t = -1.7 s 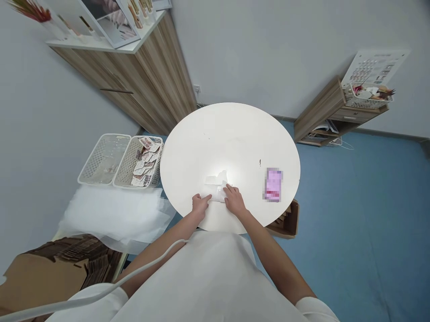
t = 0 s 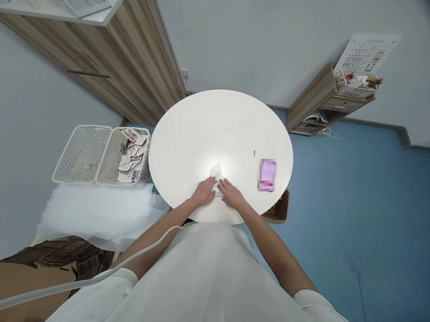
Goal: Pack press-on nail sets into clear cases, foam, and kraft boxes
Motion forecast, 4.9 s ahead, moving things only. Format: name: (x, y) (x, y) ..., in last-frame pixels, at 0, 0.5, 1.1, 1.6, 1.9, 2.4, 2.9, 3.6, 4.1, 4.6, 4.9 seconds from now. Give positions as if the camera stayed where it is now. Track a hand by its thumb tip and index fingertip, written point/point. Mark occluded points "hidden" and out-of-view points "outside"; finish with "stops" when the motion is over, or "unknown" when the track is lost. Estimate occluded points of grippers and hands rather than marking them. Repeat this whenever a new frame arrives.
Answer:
white foam-wrapped nail case: (216, 186) (215, 199) (216, 187) (217, 186) (205, 183) (167, 166) (162, 160) stops
left hand: (215, 192)/(218, 182) (210, 204)/(215, 197) (209, 190)/(208, 187) (209, 195)/(208, 189) (198, 193)/(196, 185) (164, 180)/(160, 170) (160, 177)/(154, 163) (161, 184)/(151, 171) (153, 212)/(151, 198) (120, 263)/(124, 245) outside/(72, 294)
right hand: (224, 199)/(216, 187) (221, 208)/(216, 200) (224, 196)/(226, 183) (220, 203)/(221, 191) (206, 199)/(209, 187) (167, 183)/(172, 171) (163, 179)/(167, 165) (170, 188)/(173, 175) (173, 209)/(171, 200) (143, 241)/(140, 232) (113, 267)/(115, 251)

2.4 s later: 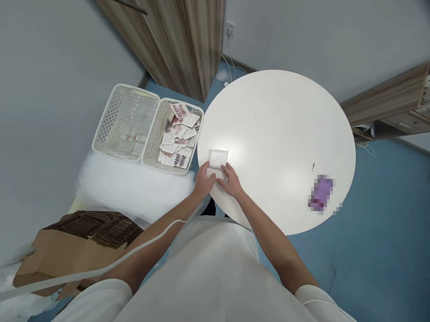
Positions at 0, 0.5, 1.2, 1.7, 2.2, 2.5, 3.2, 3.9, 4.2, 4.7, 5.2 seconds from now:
white foam-wrapped nail case: (218, 159) (213, 151) stops
brown kraft mailer box: (64, 258) (64, 258) (64, 258) (64, 258) (64, 258) (64, 258) (64, 258) (64, 258) (64, 258) (82, 264) (68, 274)
left hand: (214, 174)/(209, 161) (209, 170)/(204, 152) (211, 179)/(201, 161) (215, 215)/(209, 198) (191, 269)/(188, 246) (144, 317)/(144, 287) outside/(84, 295) (123, 280)/(113, 264) (116, 281)/(124, 270) (100, 286)/(112, 277) (92, 310)/(101, 303)
right hand: (218, 179)/(221, 165) (213, 173)/(217, 157) (223, 187)/(225, 171) (238, 219)/(232, 206) (208, 247)/(200, 233) (180, 268)/(175, 247) unknown

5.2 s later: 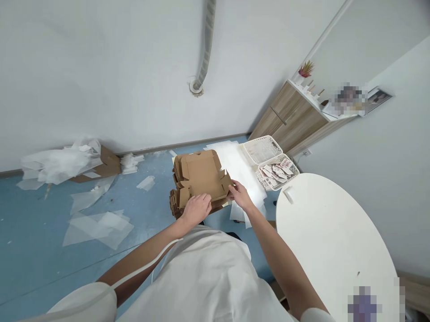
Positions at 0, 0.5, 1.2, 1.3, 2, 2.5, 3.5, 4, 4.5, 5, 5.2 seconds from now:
brown kraft mailer box: (204, 178) (214, 178) (255, 194) (263, 199) (326, 250) (324, 252) (313, 248) (309, 243) (309, 246) stops
left hand: (208, 204)/(209, 206) (211, 206)/(202, 184) (239, 205)/(236, 180) (246, 208)/(245, 183) (302, 239)/(308, 224) (304, 236)/(307, 236) (298, 252)/(304, 252) (298, 244)/(300, 246) (294, 248)/(315, 240) (290, 249)/(311, 242) (288, 249)/(307, 235)
right hand: (230, 186)/(230, 181) (241, 194)/(240, 183) (277, 226)/(285, 214) (285, 231)/(292, 220) (354, 306)/(351, 290) (340, 296)/(335, 283) (343, 266)/(343, 263) (339, 259)/(332, 259) (332, 265)/(326, 265) (300, 271)/(320, 256) (297, 270)/(316, 256)

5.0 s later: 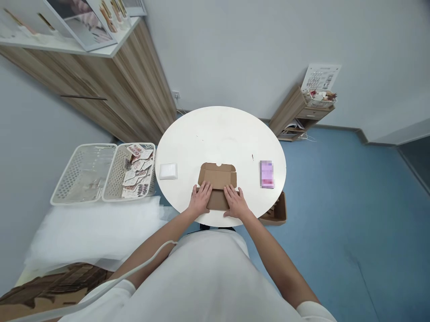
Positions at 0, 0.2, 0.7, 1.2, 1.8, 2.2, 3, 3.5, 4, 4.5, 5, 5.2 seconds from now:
brown kraft mailer box: (218, 187) (217, 188) (215, 190) (214, 189) (211, 191) (210, 192) (211, 193) (211, 192) (215, 194) (223, 190) (231, 174) (231, 174)
left hand: (208, 211)/(213, 186) (206, 215)/(205, 188) (192, 204)/(190, 193) (202, 204)/(196, 194) (194, 202)/(195, 199) (196, 204)/(192, 191) (198, 220)/(199, 188) (198, 220)/(200, 188) (202, 223)/(203, 190) (209, 207)/(207, 194) (221, 194)/(216, 179) (221, 194)/(215, 179)
right hand: (224, 215)/(224, 188) (224, 215)/(223, 190) (223, 216)/(221, 190) (220, 217)/(219, 190) (219, 221)/(217, 192) (217, 221)/(217, 193) (224, 210)/(237, 191) (225, 206)/(226, 201) (229, 210)/(230, 207) (234, 205)/(237, 202) (244, 194)/(245, 184) (242, 194)/(244, 183)

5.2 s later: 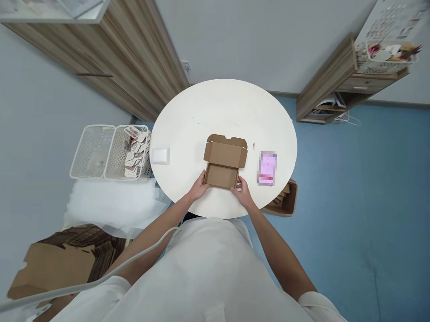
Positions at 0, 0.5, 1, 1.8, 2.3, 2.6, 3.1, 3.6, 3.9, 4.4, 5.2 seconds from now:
white foam-wrapped nail case: (160, 156) (160, 156) (160, 156) (166, 164) (196, 171) (219, 174) (221, 176) (219, 174) (219, 174) (219, 174) hidden
brown kraft mailer box: (224, 165) (224, 164) (224, 164) (224, 164) (224, 164) (224, 164) (224, 164) (224, 164) (223, 163) (219, 168) (217, 180)
left hand: (209, 186)/(206, 168) (200, 182)/(195, 169) (155, 163)/(155, 158) (163, 168)/(165, 167) (190, 174)/(190, 172) (212, 178)/(211, 174) (218, 186)/(217, 182) (199, 157)/(201, 158) (201, 150)/(210, 156) (193, 154)/(206, 160) (204, 180)/(204, 178)
right hand: (232, 189)/(239, 177) (232, 187)/(243, 174) (174, 175)/(183, 167) (168, 171)/(175, 168) (202, 181)/(205, 180) (224, 184)/(224, 182) (222, 188)/(224, 182) (249, 165)/(251, 161) (250, 150)/(236, 155) (248, 156)/(235, 158) (232, 180)/(235, 177)

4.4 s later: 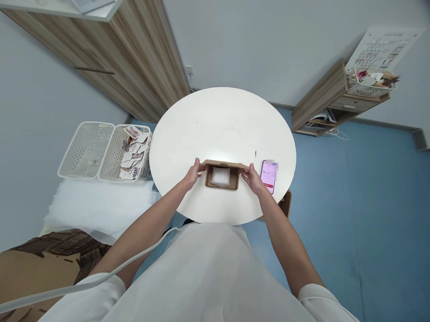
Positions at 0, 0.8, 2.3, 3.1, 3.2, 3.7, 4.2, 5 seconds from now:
brown kraft mailer box: (222, 174) (219, 185) (200, 193) (199, 191) (199, 191) (201, 191) (210, 190) (216, 198)
left hand: (197, 158)/(209, 165) (206, 185)/(205, 183) (187, 191)/(190, 186) (184, 187)/(188, 178) (182, 184)/(187, 177) (184, 188)/(189, 180) (192, 194)/(197, 184) (202, 198)/(204, 187)
right hand: (252, 164)/(239, 165) (234, 187)/(236, 184) (217, 193)/(218, 203) (215, 192)/(215, 188) (216, 192)/(217, 186) (215, 198)/(219, 190) (223, 202)/(227, 191) (226, 208)/(233, 197)

